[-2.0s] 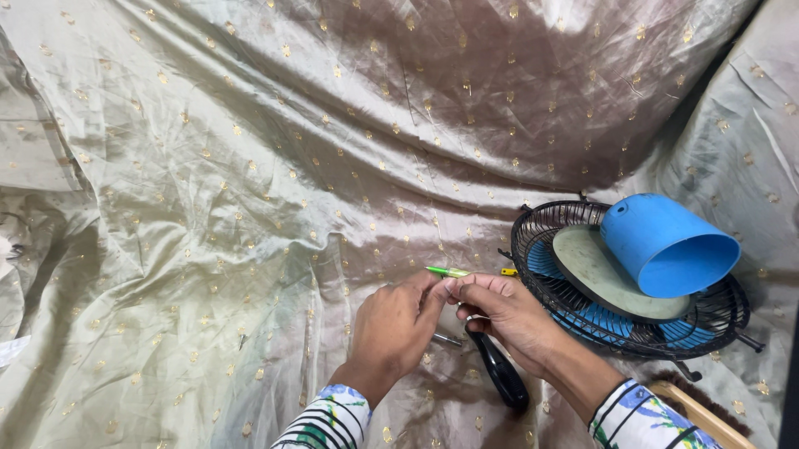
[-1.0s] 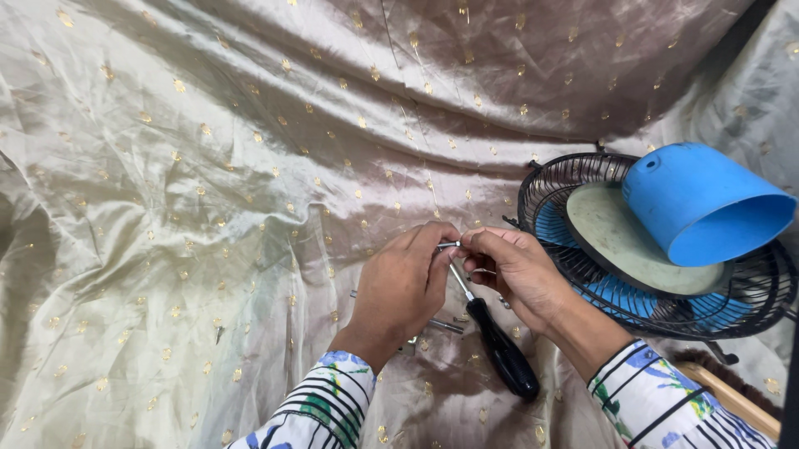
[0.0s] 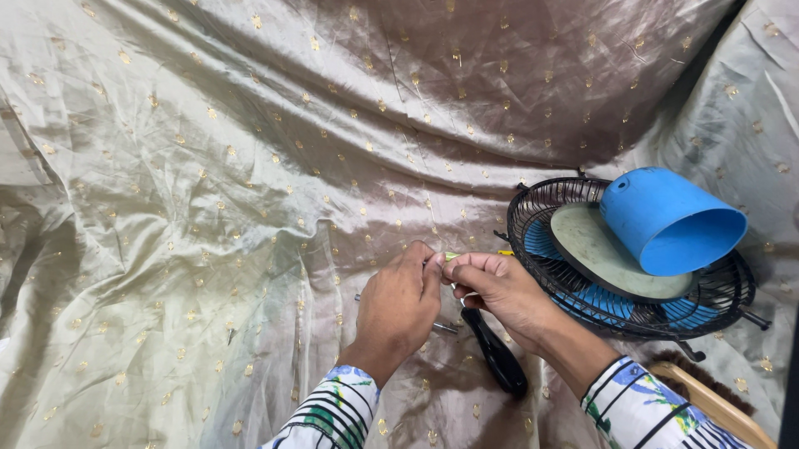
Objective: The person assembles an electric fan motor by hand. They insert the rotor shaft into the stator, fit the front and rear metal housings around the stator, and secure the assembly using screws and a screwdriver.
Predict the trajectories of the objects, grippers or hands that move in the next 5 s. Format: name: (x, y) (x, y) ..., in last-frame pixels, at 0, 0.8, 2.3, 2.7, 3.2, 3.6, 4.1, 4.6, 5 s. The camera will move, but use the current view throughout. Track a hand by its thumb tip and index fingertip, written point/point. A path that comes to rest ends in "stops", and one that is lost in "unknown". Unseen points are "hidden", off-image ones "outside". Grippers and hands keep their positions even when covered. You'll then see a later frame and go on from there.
long silver screw: hidden hidden hidden (435, 281) (434, 290) (434, 297) (434, 306) stops
left hand: (437, 259)/(429, 270) (440, 258)/(430, 273) (438, 272)/(431, 288) (448, 287)/(444, 279) (443, 294)/(443, 302) (440, 295)/(431, 319) (443, 308)/(438, 310) (448, 305)/(440, 307) (430, 294)/(427, 316)
right hand: (451, 270)/(446, 281) (449, 270)/(444, 278) (450, 282)/(448, 291) (461, 280)/(455, 292) (459, 297)/(452, 306) (456, 309)/(452, 320) (457, 307)/(453, 318) (459, 305)/(451, 314) (447, 315)/(443, 321)

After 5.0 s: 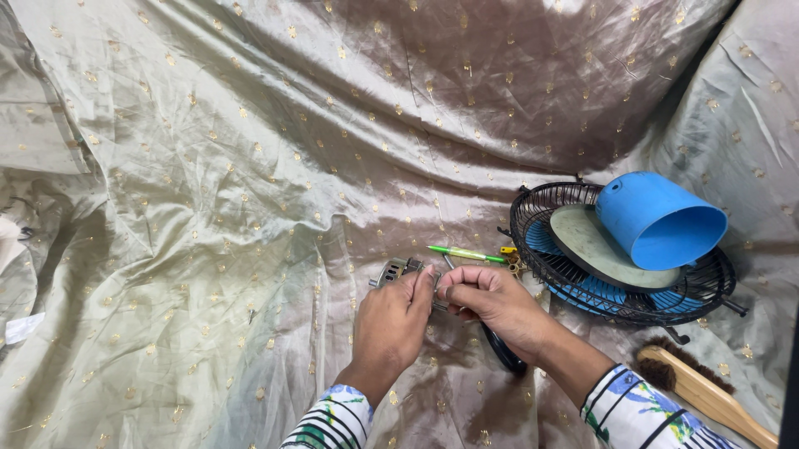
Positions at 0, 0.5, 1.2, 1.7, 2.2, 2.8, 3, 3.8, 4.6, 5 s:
long silver screw: (433, 289) (432, 292) (431, 281) (424, 291) (417, 301) (419, 297) (422, 299) (423, 291) (430, 297) (433, 301)
left hand: (431, 271)/(428, 293) (431, 288)/(425, 290) (427, 279)/(428, 279) (430, 272)/(417, 295) (408, 291)/(400, 304) (414, 290)/(407, 310) (418, 286)/(411, 307) (418, 278)/(411, 299) (421, 282)/(414, 302) (426, 285)/(419, 300)
right hand: (445, 292)/(441, 298) (447, 287)/(438, 295) (442, 280)/(441, 284) (435, 292)/(422, 291) (419, 315)/(417, 299) (430, 296)/(420, 307) (425, 309)/(425, 311) (429, 297)/(425, 310) (436, 303)/(431, 295) (441, 304)/(439, 305)

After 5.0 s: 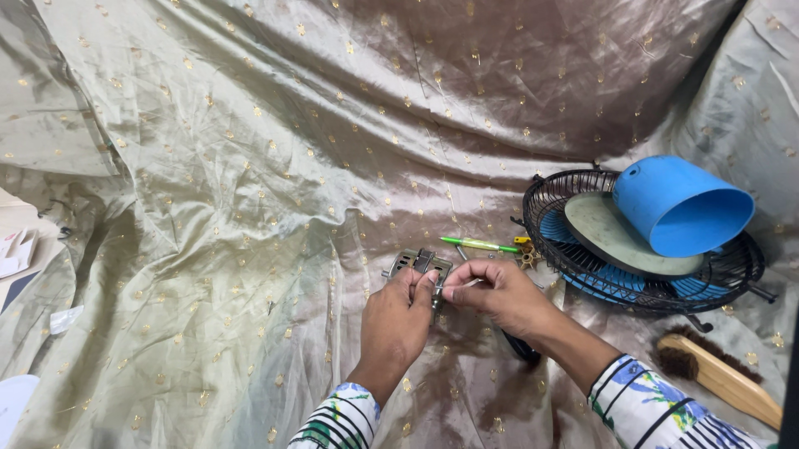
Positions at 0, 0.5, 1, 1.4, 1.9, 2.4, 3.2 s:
long silver screw: (439, 289) (441, 300) (441, 305) (436, 313) (432, 309) stops
left hand: (432, 274)/(426, 288) (432, 285)/(426, 300) (428, 293)/(425, 309) (422, 302)/(421, 315) stops
right hand: (448, 293)/(446, 294) (445, 309)/(449, 302) (443, 315)/(445, 310) (440, 322)/(442, 318) (444, 320)/(443, 319) (440, 320)/(443, 314) (443, 309)/(436, 317)

